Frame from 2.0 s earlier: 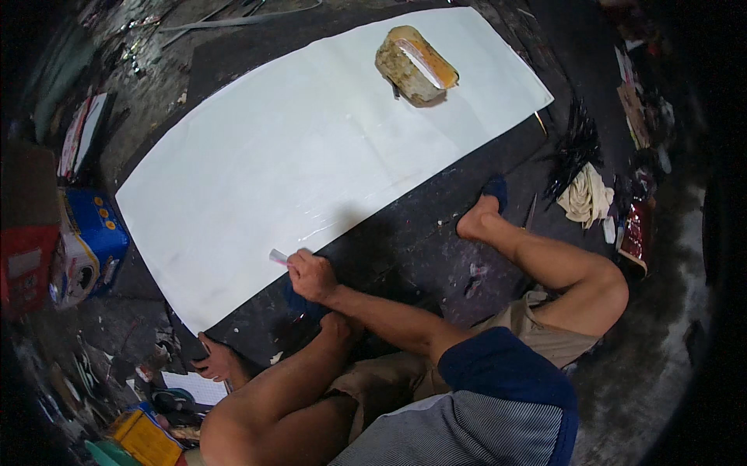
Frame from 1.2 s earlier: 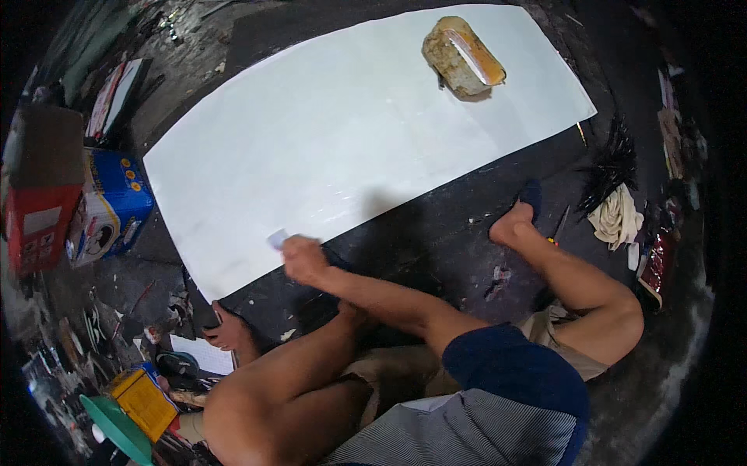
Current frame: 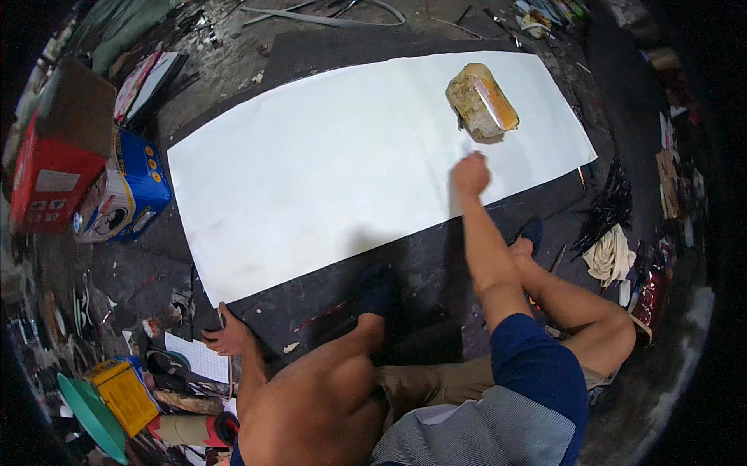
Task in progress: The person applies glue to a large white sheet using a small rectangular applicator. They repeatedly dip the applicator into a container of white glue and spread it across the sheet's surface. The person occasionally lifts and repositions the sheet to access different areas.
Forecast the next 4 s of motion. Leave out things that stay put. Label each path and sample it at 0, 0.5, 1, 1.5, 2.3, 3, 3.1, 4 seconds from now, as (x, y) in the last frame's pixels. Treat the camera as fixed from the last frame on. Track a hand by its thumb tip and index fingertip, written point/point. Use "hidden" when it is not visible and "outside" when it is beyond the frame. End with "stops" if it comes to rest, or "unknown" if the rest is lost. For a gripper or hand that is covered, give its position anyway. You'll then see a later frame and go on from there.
small rectangular glue applicator: (468, 149) (409, 136) (232, 233) (494, 91) (508, 94) (262, 263) (320, 228) (273, 258)
right hand: (458, 159)/(460, 161) (415, 147)/(417, 144) (252, 236)/(250, 230) (500, 98)/(502, 98) (512, 101)/(515, 102) (279, 260)/(283, 258) (327, 235)/(331, 235) (282, 266)/(287, 262)

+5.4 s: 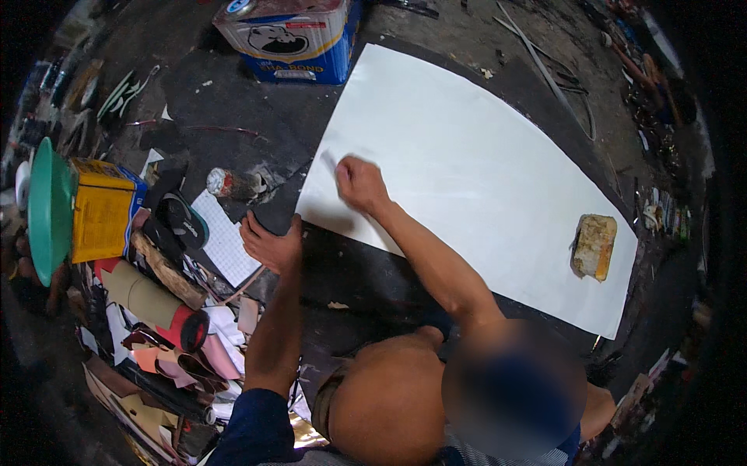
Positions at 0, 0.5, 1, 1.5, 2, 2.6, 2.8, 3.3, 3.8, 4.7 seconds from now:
small rectangular glue applicator: (330, 163) (320, 185) (532, 192) (536, 181) (291, 167) (353, 140) (420, 147) (504, 212) (570, 306) (553, 278)
left hand: (293, 214)/(250, 211) (292, 214)/(251, 212) (301, 214)/(261, 208) (279, 221)/(241, 215) (275, 226)/(236, 221) (277, 221)/(245, 215) (278, 216)/(245, 209) (274, 210)/(237, 205) (271, 201)/(232, 197) (591, 248)/(583, 243)
right hand: (339, 172)/(340, 174) (341, 191)/(344, 193) (521, 200)/(519, 199) (531, 188)/(533, 188) (307, 183)/(301, 171) (368, 160)/(368, 145) (426, 170)/(428, 164) (491, 230)/(494, 226) (562, 307)/(564, 308) (545, 292)/(548, 287)

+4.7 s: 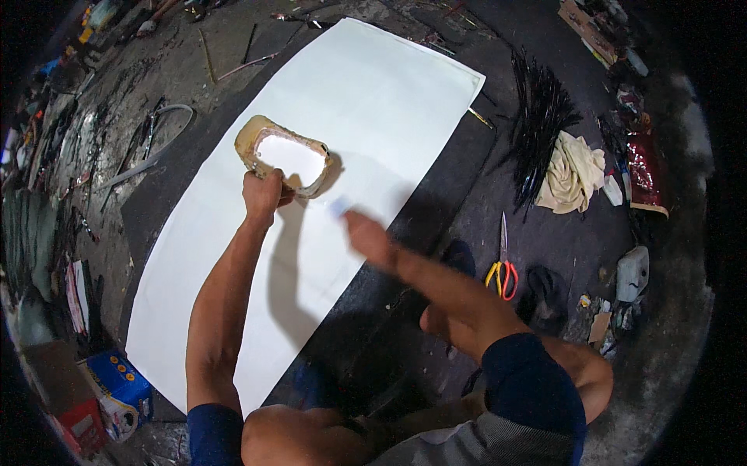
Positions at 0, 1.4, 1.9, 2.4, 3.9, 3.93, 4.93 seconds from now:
small rectangular glue applicator: (340, 209) (312, 120) (225, 185) (188, 321) (490, 390) (487, 387) (484, 369)
crusty tub of white glue: (284, 156) (192, 375) (209, 368) (209, 378) (380, 308) (390, 311) (427, 330)
left hand: (279, 170)/(278, 177) (197, 390)/(190, 386) (216, 384)/(203, 383) (216, 392)/(202, 393) (345, 374)/(348, 333) (357, 375)/(361, 336) (382, 402)/(378, 351)
right hand: (356, 224)/(352, 215) (321, 130)/(322, 127) (235, 185)/(239, 186) (207, 307)/(206, 306) (489, 371)/(489, 369) (484, 371)/(484, 369) (478, 357)/(486, 355)

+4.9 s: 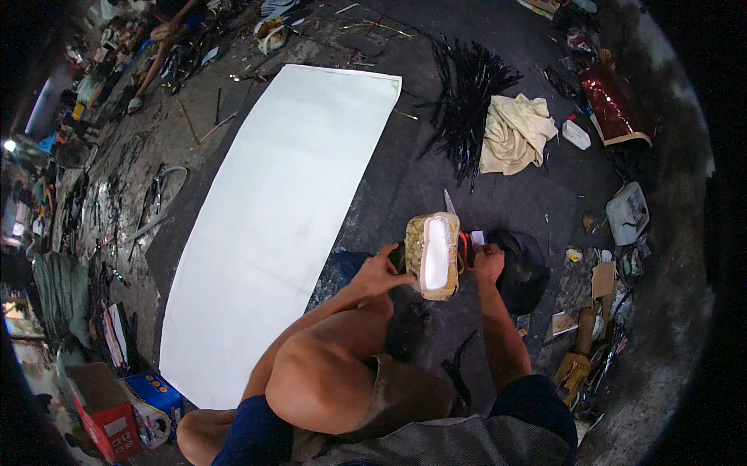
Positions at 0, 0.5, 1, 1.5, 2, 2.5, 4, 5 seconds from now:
crusty tub of white glue: (433, 255) (455, 212) stops
large white sheet with gold backing: (271, 221) (271, 221) (271, 221) (271, 249) (271, 243) (266, 241) (98, 145) outside
left hand: (408, 282)/(392, 247) (215, 351)/(206, 325) (266, 384)/(273, 383) (290, 342)/(309, 356) (291, 352)/(306, 363) (295, 363)/(302, 364) unknown
right hand: (476, 247)/(483, 247) (494, 224)/(509, 214) (370, 174)/(375, 176) (378, 138)/(379, 145) (379, 137)/(381, 143) (350, 119)/(349, 124) outside (117, 186)/(125, 190)

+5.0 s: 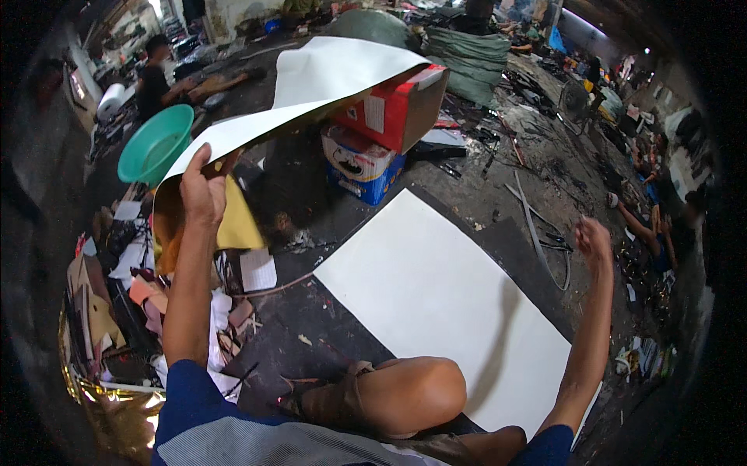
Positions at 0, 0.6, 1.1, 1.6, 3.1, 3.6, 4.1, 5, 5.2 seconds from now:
small rectangular glue applicator: outside outside outside outside outside (516, 397) (516, 338) (594, 387) (566, 355)
crusty tub of white glue: outside outside outside outside outside (506, 395) (510, 337) (494, 317) (492, 317)
large white sheet with gold backing: (306, 93) (302, 155) (337, 175) stops
left hand: (201, 149)/(207, 138) (290, 246)/(286, 238) (366, 359)/(363, 360) (480, 367)/(489, 363) outside/(474, 444) (486, 391)/(500, 364) (490, 338)/(493, 312) (469, 313)/(461, 300) (466, 305)/(450, 291)
right hand: (582, 216)/(576, 222) (574, 320)/(570, 321) (537, 447)/(536, 446) outside outside (510, 404)/(510, 406) (516, 344)/(517, 344) (586, 388)/(584, 390) (564, 363)/(563, 364)

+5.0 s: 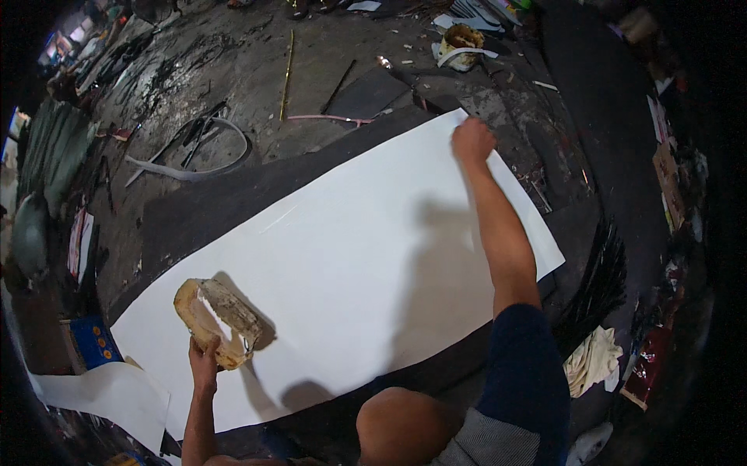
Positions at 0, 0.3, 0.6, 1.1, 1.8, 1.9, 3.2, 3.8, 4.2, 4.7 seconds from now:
small rectangular glue applicator: (463, 118) (368, 160) (464, 103) (227, 247) (253, 270) (287, 236) (204, 325) (275, 280) (513, 181) (465, 149)
left hand: (216, 338)/(207, 330) (200, 348)/(194, 341) (170, 417)/(157, 405) outside/(164, 439) outside/(213, 462) outside/(217, 463) outside outside outside/(210, 461) (227, 448)/(202, 417)
right hand: (456, 132)/(457, 134) (383, 166)/(384, 166) (470, 112)/(473, 112) (245, 250)/(241, 246) (278, 266)/(276, 261) (318, 230)/(319, 227) (222, 334)/(220, 333) (286, 283)/(287, 279) (494, 186)/(494, 188) (465, 160)/(466, 161)

